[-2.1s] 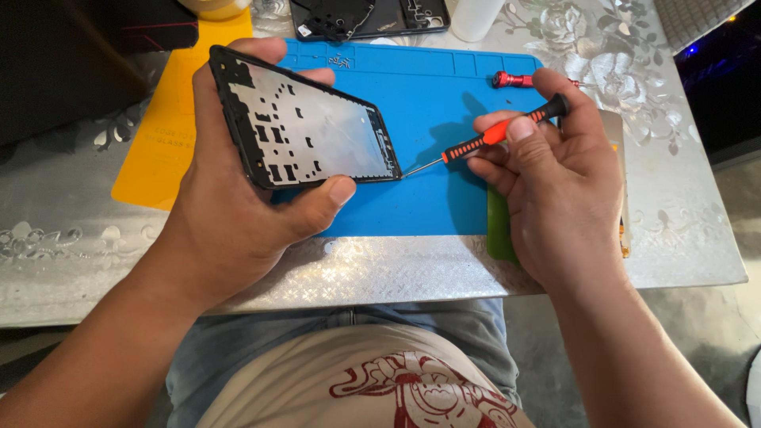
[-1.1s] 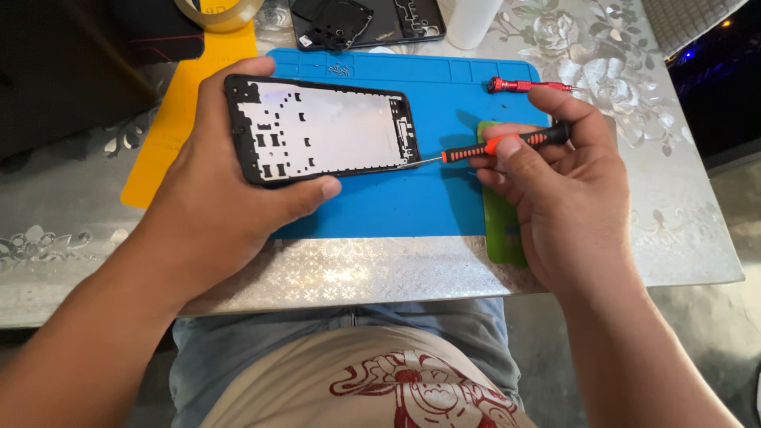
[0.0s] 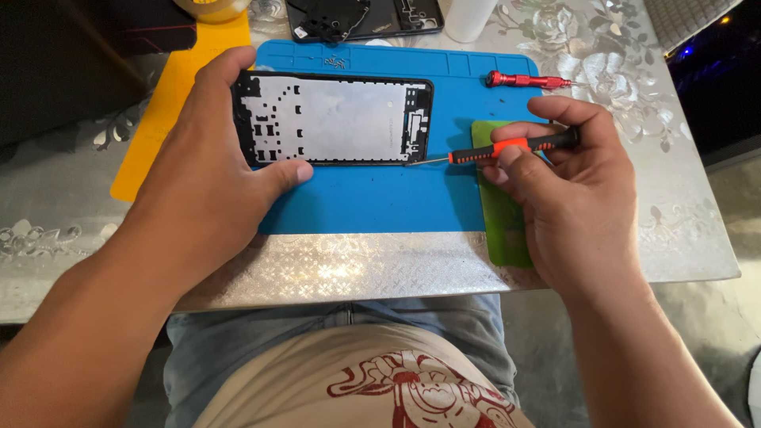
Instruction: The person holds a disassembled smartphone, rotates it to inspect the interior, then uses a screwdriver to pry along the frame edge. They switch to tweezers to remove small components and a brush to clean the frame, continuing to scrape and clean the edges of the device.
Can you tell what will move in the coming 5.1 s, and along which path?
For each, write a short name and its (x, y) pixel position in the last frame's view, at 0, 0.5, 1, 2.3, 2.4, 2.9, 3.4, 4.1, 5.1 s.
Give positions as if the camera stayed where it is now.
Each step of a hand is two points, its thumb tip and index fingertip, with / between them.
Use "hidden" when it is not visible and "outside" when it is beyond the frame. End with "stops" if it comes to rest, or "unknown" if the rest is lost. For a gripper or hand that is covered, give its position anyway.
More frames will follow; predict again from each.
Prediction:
orange and black screwdriver: (502, 150) (504, 151) (503, 152) (504, 154) (505, 154) (491, 154) (467, 155) (428, 159) (478, 155)
left hand: (303, 174)/(246, 57) (300, 170)/(249, 53) (301, 169)/(248, 50) (304, 171)/(260, 55) stops
right hand: (513, 151)/(537, 108) (515, 155)/(539, 110) (511, 160)/(536, 110) (514, 159)/(538, 111) (513, 158)/(537, 112) (498, 160)/(515, 116) (473, 163)/(489, 127) (431, 163)/(446, 129) (480, 164)/(501, 122)

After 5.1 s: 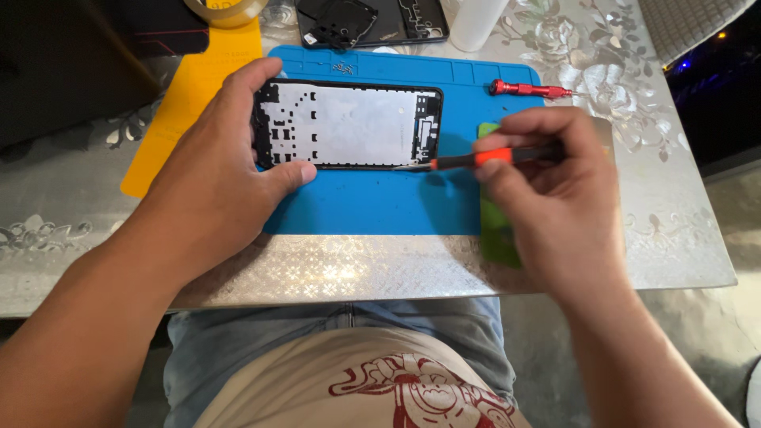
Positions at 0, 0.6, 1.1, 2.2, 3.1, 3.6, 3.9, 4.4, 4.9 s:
orange and black screwdriver: (485, 158) (398, 162) (473, 157) (475, 159) (464, 160) (376, 162) (394, 163) (384, 167) (345, 170)
green plastic card: (498, 220) (498, 220) (493, 229) (494, 226) (484, 231) (522, 191) (527, 173) (511, 208) (511, 208)
left hand: (311, 173)/(276, 62) (304, 176)/(275, 68) (298, 171)/(273, 65) (302, 171)/(276, 67) (296, 170)/(273, 63) (281, 159)/(272, 65) (268, 149)/(268, 58) (257, 149)/(266, 67) (258, 134)/(278, 55)
right hand: (487, 166)/(508, 126) (398, 171)/(412, 140) (477, 156)/(499, 122) (488, 148)/(504, 132) (478, 147)/(489, 140) (382, 155)/(392, 152) (402, 155)/(414, 158) (388, 156)/(402, 157) (349, 172)/(360, 168)

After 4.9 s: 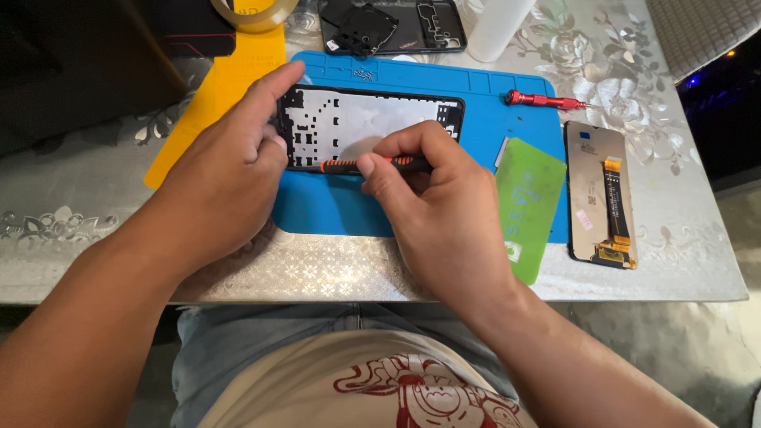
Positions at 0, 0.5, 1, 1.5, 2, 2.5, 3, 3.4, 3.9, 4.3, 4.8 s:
black phone frame with silver plate: (369, 130) (369, 128) (370, 130) (369, 130) (370, 131) (372, 134) (401, 148) (400, 144) (399, 146) (399, 148) (391, 145)
orange and black screwdriver: (363, 166) (363, 167) (360, 169) (359, 170) (377, 173) (457, 141) (484, 128) (475, 110) (440, 122) (425, 114) (419, 111)
left hand: (279, 129)/(301, 52) (274, 136)/(292, 69) (275, 131)/(296, 64) (276, 136)/(295, 68) (279, 134)/(297, 67) (281, 139)/(300, 77) (325, 152)/(319, 97) (332, 154)/(316, 109) (344, 154)/(322, 110) (351, 168)/(337, 127) (341, 152)/(347, 124)
right hand: (366, 168)/(377, 164) (366, 161)/(375, 162) (366, 173)/(369, 169) (363, 163)/(372, 175) (377, 171)/(387, 175) (461, 148)/(464, 139) (490, 147)/(503, 136) (487, 144)/(475, 129) (444, 159)/(435, 132) (427, 158)/(423, 126) (412, 157)/(409, 124)

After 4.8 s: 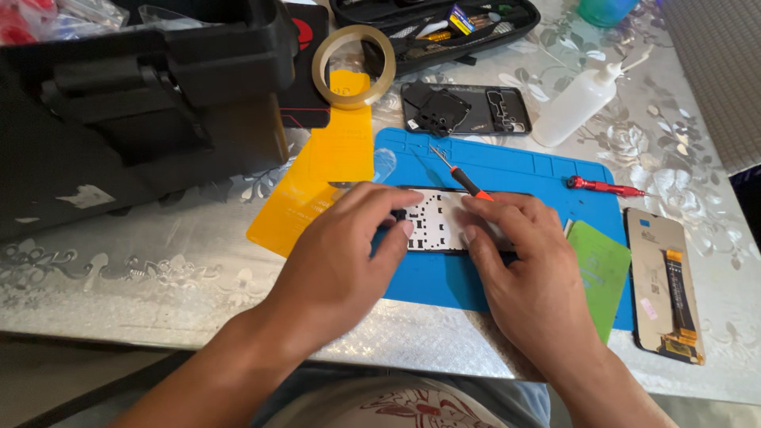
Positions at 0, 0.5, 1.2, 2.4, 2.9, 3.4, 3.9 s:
orange and black screwdriver: (479, 194) (536, 184) (521, 169) hidden hidden hidden hidden
small blue and yellow packet: (461, 21) (461, 21) (461, 21) (461, 21) (491, 51) (496, 48) (486, 54)
left hand: (411, 228)/(415, 201) (407, 228)/(413, 201) (456, 172)/(459, 143) (463, 92)/(457, 72) (467, 94)/(467, 55) (489, 102)/(498, 69) (468, 109)/(446, 62)
right hand: (470, 233)/(469, 204) (518, 220)/(530, 190) (503, 212)/(504, 186) (491, 180)/(491, 161) (489, 180)/(488, 160) stops

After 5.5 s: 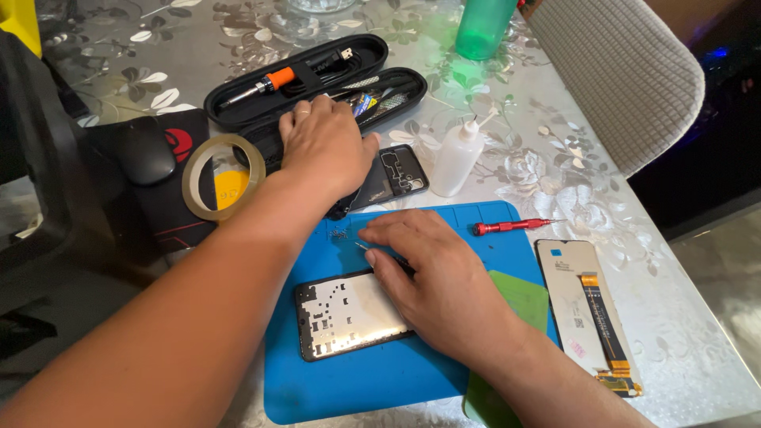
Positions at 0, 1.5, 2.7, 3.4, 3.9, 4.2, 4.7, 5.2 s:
metal tweezers: hidden hidden (388, 310) (436, 312) (442, 320) (424, 339) (435, 328) (465, 322)
left hand: (376, 141)/(342, 115) (344, 115)/(335, 120) (319, 318)/(345, 307) (319, 374)/(289, 271) (340, 354)/(323, 299) (357, 347)/(364, 330) (303, 318)/(314, 331) (322, 364)/(285, 277)
right hand: (372, 260)/(369, 239) (381, 256)/(377, 241) (417, 321)/(409, 302) (452, 330)/(450, 313) (449, 341)/(451, 322) (434, 355)/(441, 332) (448, 350)/(454, 333) (475, 333)/(475, 312)

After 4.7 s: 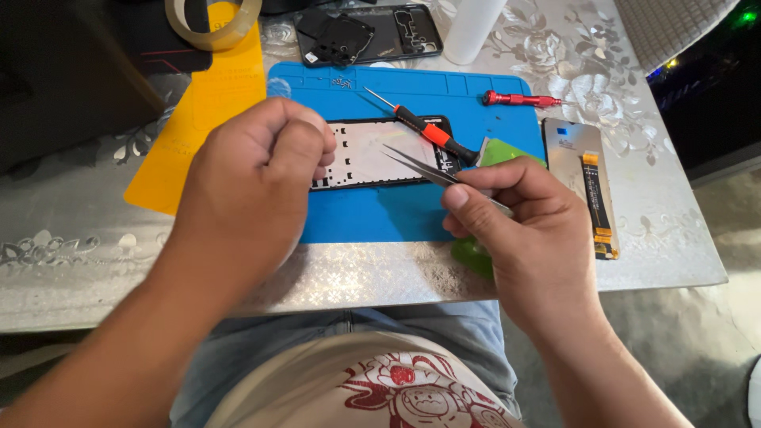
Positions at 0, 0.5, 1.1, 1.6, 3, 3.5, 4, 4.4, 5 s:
orange and black screwdriver: (428, 130) (428, 130) (432, 129) (432, 79) (423, 80) stops
metal tweezers: (446, 177) (474, 178) (507, 171) (500, 179) (524, 158) (522, 162) (515, 164) (491, 168) (434, 178)
green plastic card: (487, 220) (487, 220) (487, 220) (487, 220) (487, 220) (487, 220) (487, 220) (488, 226) (451, 240)
left hand: (324, 130)/(331, 154) (332, 196)/(305, 104) (411, 126)/(425, 106) (411, 84)/(417, 68) (327, 205)/(307, 102) (332, 207)/(313, 110) (332, 208)/(311, 111) stops
right hand: (455, 196)/(462, 186) (483, 187)/(486, 171) (528, 166)/(523, 163) (519, 172)/(515, 168) (521, 163)/(554, 120) (522, 165)/(554, 122) (514, 168)/(541, 132) (494, 171)/(518, 148) (435, 186)/(455, 169)

